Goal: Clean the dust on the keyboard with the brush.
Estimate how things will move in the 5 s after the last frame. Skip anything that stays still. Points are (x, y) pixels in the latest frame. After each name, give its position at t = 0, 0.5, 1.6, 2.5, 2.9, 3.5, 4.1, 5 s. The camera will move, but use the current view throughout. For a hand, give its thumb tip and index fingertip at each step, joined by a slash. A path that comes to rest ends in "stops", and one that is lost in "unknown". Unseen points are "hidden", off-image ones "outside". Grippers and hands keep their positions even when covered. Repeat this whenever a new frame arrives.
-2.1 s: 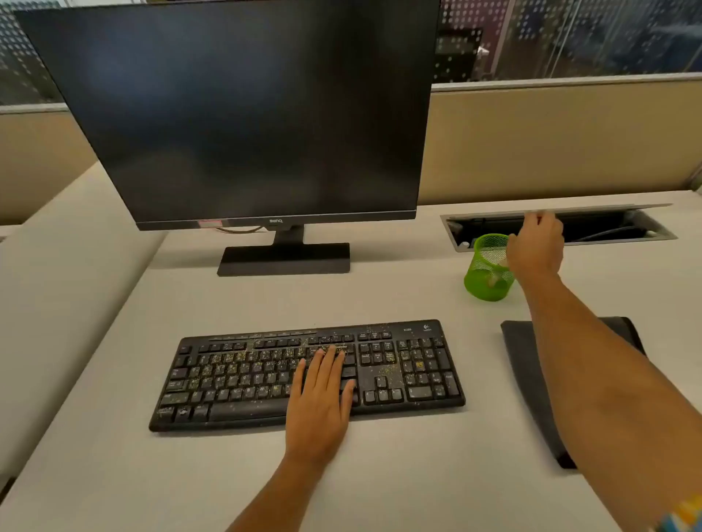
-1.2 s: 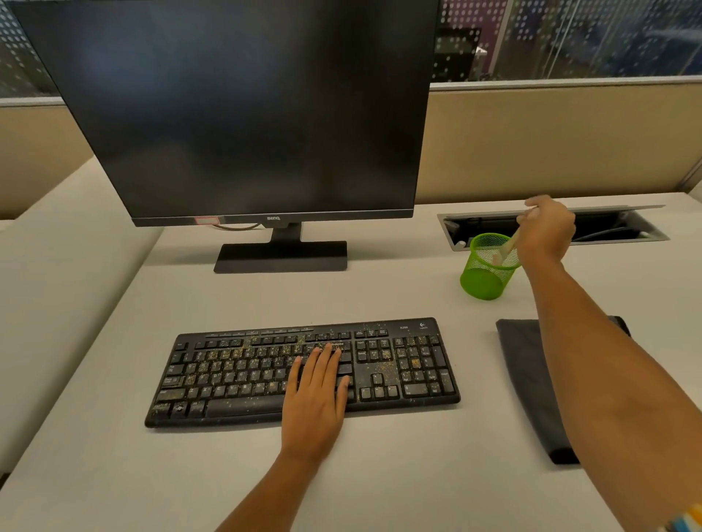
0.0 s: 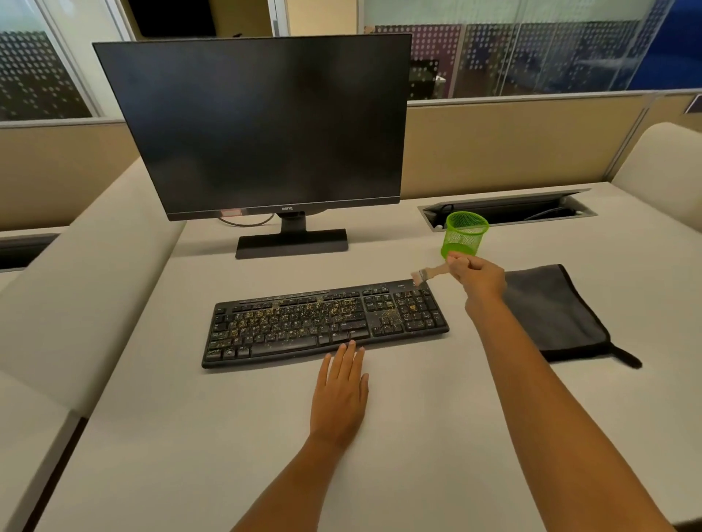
small wooden-handled brush: (438, 271) (448, 265) (435, 275) (443, 278) (445, 282) (437, 299) (441, 304) (432, 295)
left hand: (361, 370)/(357, 360) (384, 348)/(375, 339) (388, 335)/(373, 313) (395, 334)/(374, 318) stops
right hand: (450, 260)/(454, 254) (456, 249)/(456, 254) (436, 262)/(442, 268) (443, 260)/(449, 270) (447, 266)/(452, 277) (438, 283)/(442, 296) (441, 287)/(445, 300) (428, 284)/(435, 298)

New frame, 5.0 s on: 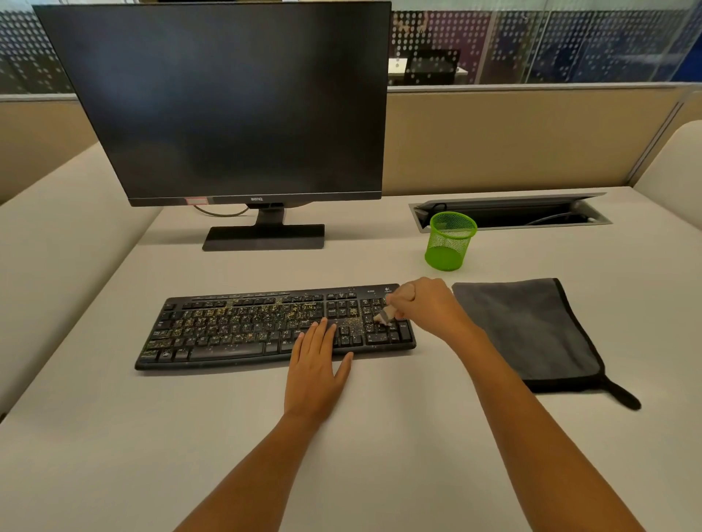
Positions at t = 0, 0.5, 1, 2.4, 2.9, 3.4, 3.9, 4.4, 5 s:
small wooden-handled brush: (395, 306) (388, 308) (404, 284) (407, 294) (411, 302) (404, 306) (404, 312) (416, 327) (409, 327)
right hand: (390, 292)/(399, 309) (385, 304)/(383, 302) (412, 278)/(406, 284) (414, 281)/(412, 290) (415, 288)/(417, 299) (411, 293)/(408, 302) (411, 298)/(409, 308) (413, 319)/(420, 319) (407, 319)/(410, 319)

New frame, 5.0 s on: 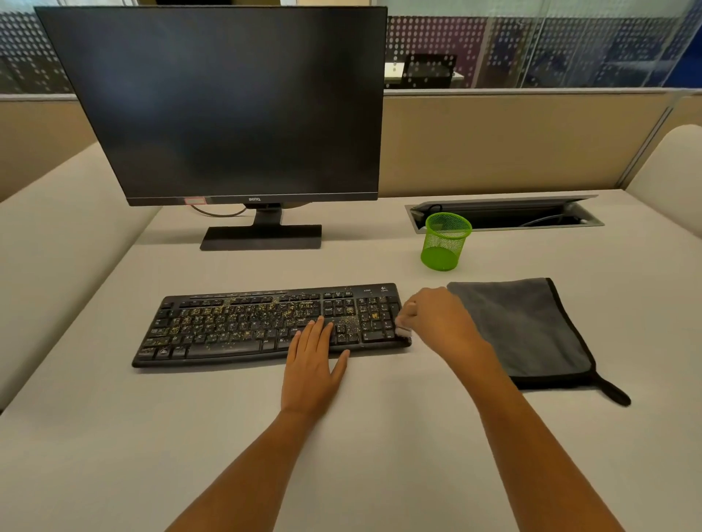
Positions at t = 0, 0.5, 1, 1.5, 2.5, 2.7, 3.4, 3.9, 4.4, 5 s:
small wooden-handled brush: (405, 325) (349, 339) (365, 322) (393, 295) (388, 277) (384, 290) (390, 330) (387, 313) stops
right hand: (402, 317)/(405, 317) (342, 333)/(352, 347) (368, 307)/(365, 320) (401, 283)/(398, 290) (392, 269)/(387, 274) (390, 281)/(389, 291) (393, 311)/(394, 323) (390, 295)/(393, 306) (385, 310)/(394, 306) (378, 313)/(385, 306)

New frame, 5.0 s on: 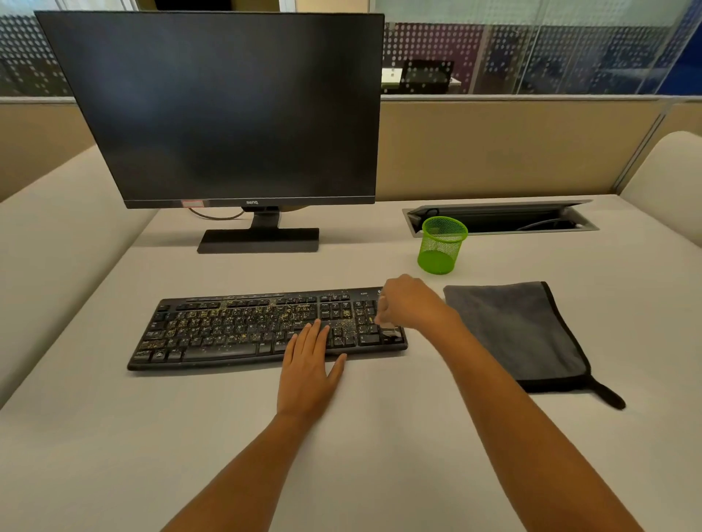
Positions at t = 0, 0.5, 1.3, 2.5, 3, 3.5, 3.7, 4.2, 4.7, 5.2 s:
small wooden-handled brush: (386, 318) (399, 313) (382, 318) (379, 333) (390, 329) (397, 331) (373, 331) (368, 323) (373, 335) (406, 325)
right hand: (375, 316)/(381, 309) (389, 312)/(401, 306) (388, 304)/(390, 313) (384, 318)/(382, 323) (396, 308)/(395, 316) (390, 329)/(389, 325) (369, 333)/(368, 328) (376, 310)/(370, 313) (374, 326)/(371, 328) (398, 313)/(406, 307)

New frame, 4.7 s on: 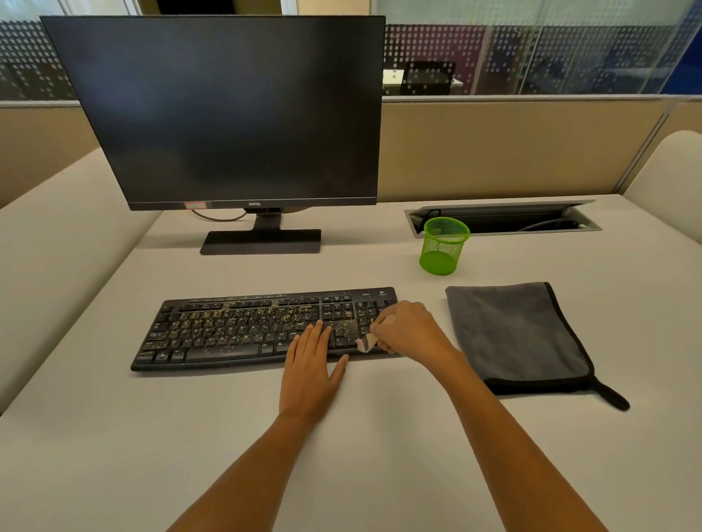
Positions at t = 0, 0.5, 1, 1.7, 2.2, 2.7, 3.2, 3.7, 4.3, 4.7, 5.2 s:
small wooden-handled brush: (375, 336) (408, 326) (391, 302) (407, 302) (373, 300) (353, 311) (370, 306) (378, 273) (371, 285) (375, 292) (387, 295)
right hand: (376, 327)/(373, 329) (400, 314)/(407, 308) (384, 302)/(382, 297) (406, 297)/(399, 295) (370, 298)/(363, 295) (351, 306)/(345, 307) (374, 302)/(369, 304) (382, 263)/(378, 264) (383, 271)/(378, 282) (386, 271)/(382, 282) (393, 283)/(388, 286)

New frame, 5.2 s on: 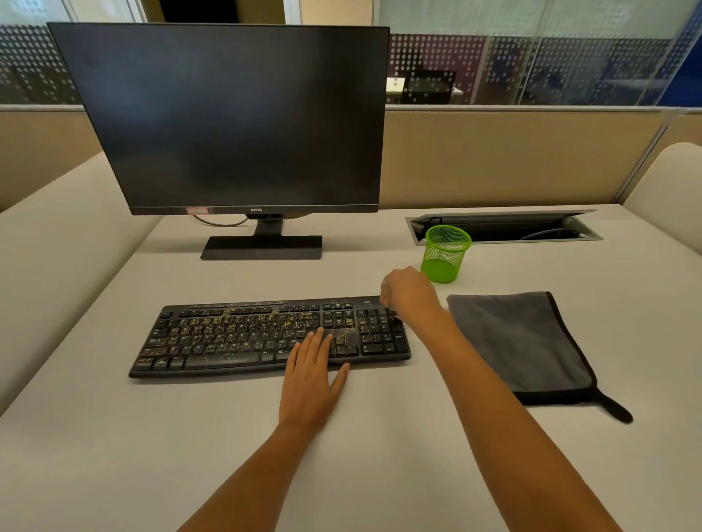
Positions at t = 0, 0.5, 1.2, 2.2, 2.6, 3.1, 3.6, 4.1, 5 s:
small wooden-handled brush: (388, 304) (389, 300) (390, 302) (355, 306) (363, 318) (369, 307) (368, 308) (383, 308) (376, 294)
right hand: (395, 292)/(390, 295) (386, 296)/(380, 295) (389, 295)/(381, 298) (347, 301)/(345, 297) (364, 296)/(358, 310) (373, 278)/(370, 287) (370, 278)/(366, 285) (380, 292)/(375, 294) (370, 282)/(367, 281)

